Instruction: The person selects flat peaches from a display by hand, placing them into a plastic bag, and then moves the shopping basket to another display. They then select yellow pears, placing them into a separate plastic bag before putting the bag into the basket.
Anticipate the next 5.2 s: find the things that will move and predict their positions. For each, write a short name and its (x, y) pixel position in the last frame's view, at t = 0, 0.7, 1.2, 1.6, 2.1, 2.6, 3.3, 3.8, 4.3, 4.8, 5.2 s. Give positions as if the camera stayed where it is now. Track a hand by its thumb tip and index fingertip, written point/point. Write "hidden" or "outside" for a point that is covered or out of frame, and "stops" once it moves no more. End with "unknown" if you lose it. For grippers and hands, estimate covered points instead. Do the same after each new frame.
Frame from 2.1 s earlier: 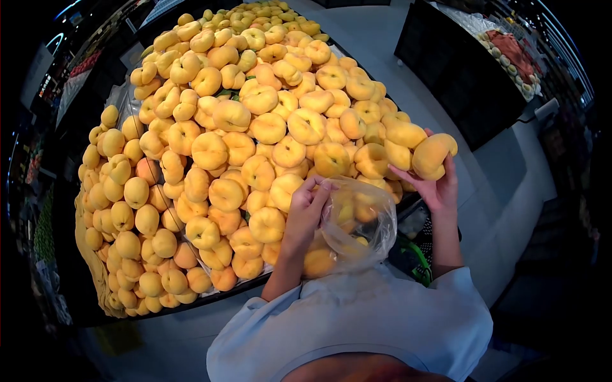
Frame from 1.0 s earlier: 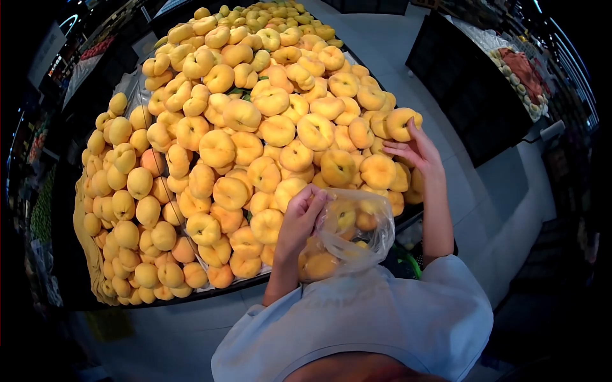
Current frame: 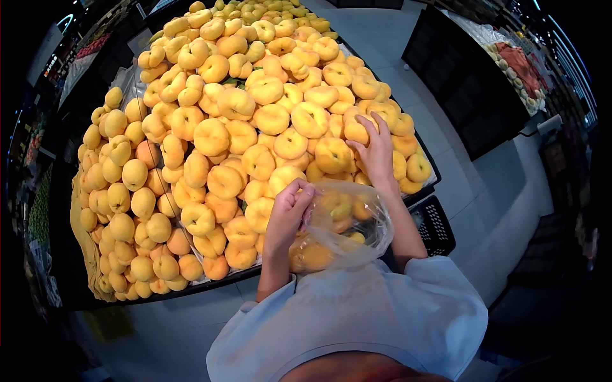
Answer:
clear plastic bag: (341, 227) (345, 230) (365, 245) (371, 249) (356, 269) (329, 271) (336, 267) (340, 265) (342, 253) (360, 252) (361, 249)
left hand: (312, 186)/(318, 195) (320, 187)/(326, 194) (370, 197)/(372, 207) (381, 200)/(378, 211) (391, 225)/(385, 236) (408, 252)/(400, 263) (382, 200)/(381, 211) (405, 211)/(403, 218) (422, 207)/(416, 220) (424, 192)/(421, 202) (415, 180)/(411, 194)
right hand: (353, 142)/(361, 118) (352, 212)/(349, 205) (339, 249)/(330, 244) (336, 254)/(325, 249) (321, 277)/(319, 263) unknown

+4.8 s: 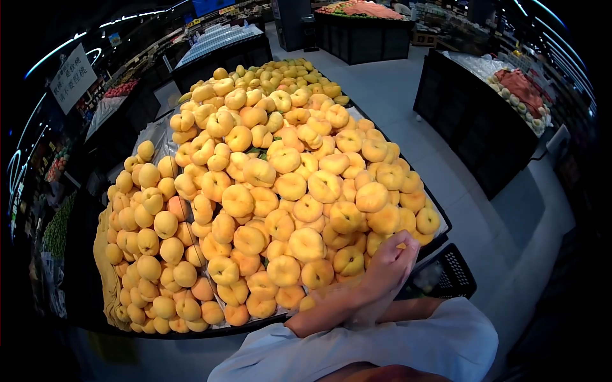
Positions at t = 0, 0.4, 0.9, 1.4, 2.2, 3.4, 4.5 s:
clear plastic bag: (363, 298) (365, 296) (337, 306) (358, 310) hidden (349, 246) (399, 237)
left hand: (418, 243)/(417, 252) (410, 234)/(408, 246) (374, 236)/(373, 246) (416, 241)/(414, 249) (434, 236)/(429, 246) (324, 205)/(329, 212) (360, 235)/(362, 243)

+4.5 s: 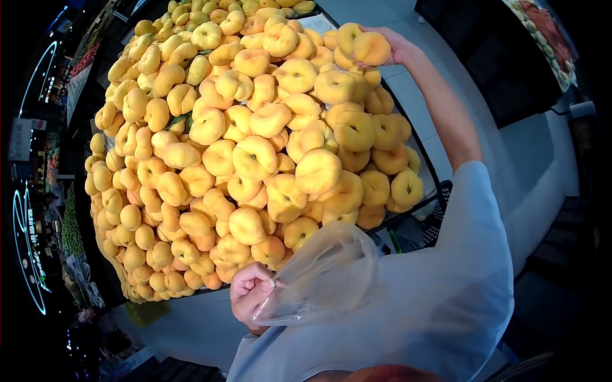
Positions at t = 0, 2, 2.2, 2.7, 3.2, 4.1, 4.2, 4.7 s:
yellow flat peach: hidden hidden hidden (340, 256) (354, 272) (315, 307) (256, 274) (207, 218)
clear plastic bag: (323, 275) hidden (302, 263) (335, 286) (354, 306) (368, 286) (372, 299) (372, 295)

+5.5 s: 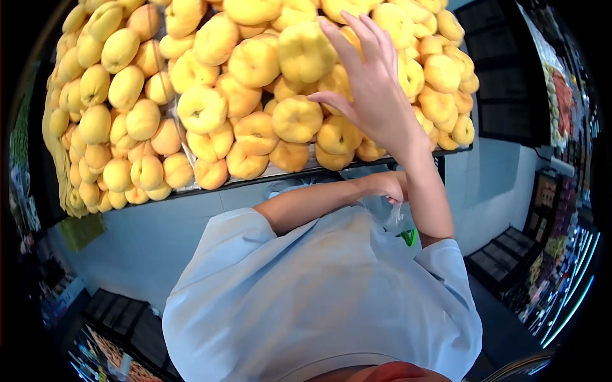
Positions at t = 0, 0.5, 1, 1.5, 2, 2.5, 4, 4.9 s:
clear plastic bag: (392, 214) (414, 226) (436, 238) (448, 202) (424, 190) (485, 99) stops
black shopping basket with green handle: (419, 186) (419, 186) (419, 186) (419, 186) (420, 191) (435, 185) (481, 175) (498, 148)
left hand: (402, 201)/(401, 201) (442, 215)/(434, 217) (415, 256)/(432, 239) (441, 192)/(449, 190) (413, 197)/(421, 194) (434, 197)/(429, 189) (499, 185)/(491, 182) (518, 158)/(511, 155)
right hand: (322, 95)/(329, 32) (405, 243)/(412, 220) (436, 248)/(439, 239) (443, 237)/(442, 232) (422, 218)/(417, 222) (451, 211)/(443, 214) (501, 196)/(497, 198) (521, 164)/(516, 167)

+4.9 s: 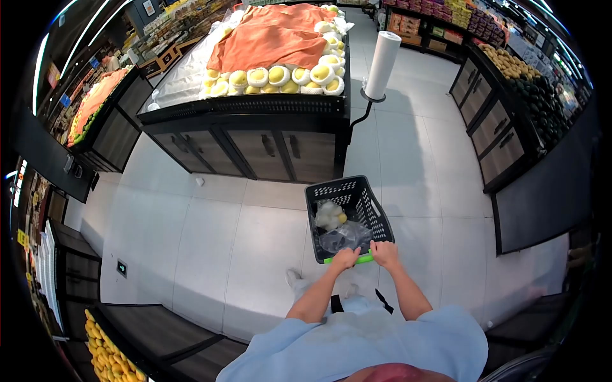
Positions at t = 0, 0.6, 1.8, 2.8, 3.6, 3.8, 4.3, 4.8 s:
black shopping basket with green handle: (348, 219) (298, 192) (272, 172) (284, 181) (287, 187) (289, 182) (284, 171) (269, 155)
plastic bag of yellow pears in foam nets: (330, 214) (330, 214) (330, 214) (330, 214) (307, 205) (308, 199) (304, 189) (298, 181)
left hand: (360, 246)/(352, 262) (282, 213)/(278, 218) (235, 175)/(232, 176) (230, 161)/(241, 158) (229, 164)/(241, 160) (232, 162)/(244, 158) (230, 166)/(240, 161) (239, 167)/(241, 168)
right hand: (372, 243)/(375, 249) (289, 214)/(297, 228) (228, 178)/(227, 190) (284, 173)/(278, 175) (297, 190)/(293, 190) (305, 187)/(301, 186) (297, 172)/(290, 173) (271, 135)/(261, 143)

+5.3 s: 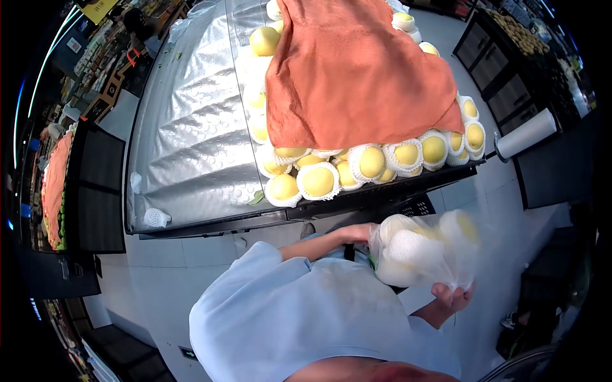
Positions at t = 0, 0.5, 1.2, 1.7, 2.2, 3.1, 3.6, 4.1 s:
plastic bag of yellow pears in foam nets: (424, 250) (263, 214) (194, 183) (218, 176) (227, 188) (227, 173) (225, 174) (220, 158)
left hand: (385, 239)/(390, 237) (261, 208)/(280, 203) (187, 188)/(198, 176) (208, 189)/(207, 183) (222, 210)/(216, 204) (230, 197)/(203, 190) (189, 186)/(193, 188) (177, 167)/(183, 172)
right hand: (455, 287)/(459, 268) (255, 248)/(253, 236) (172, 151)/(200, 168) (217, 133)/(235, 149) (229, 139)/(244, 158) (230, 134)/(247, 149) (239, 135)/(254, 139) (213, 177)/(210, 165)

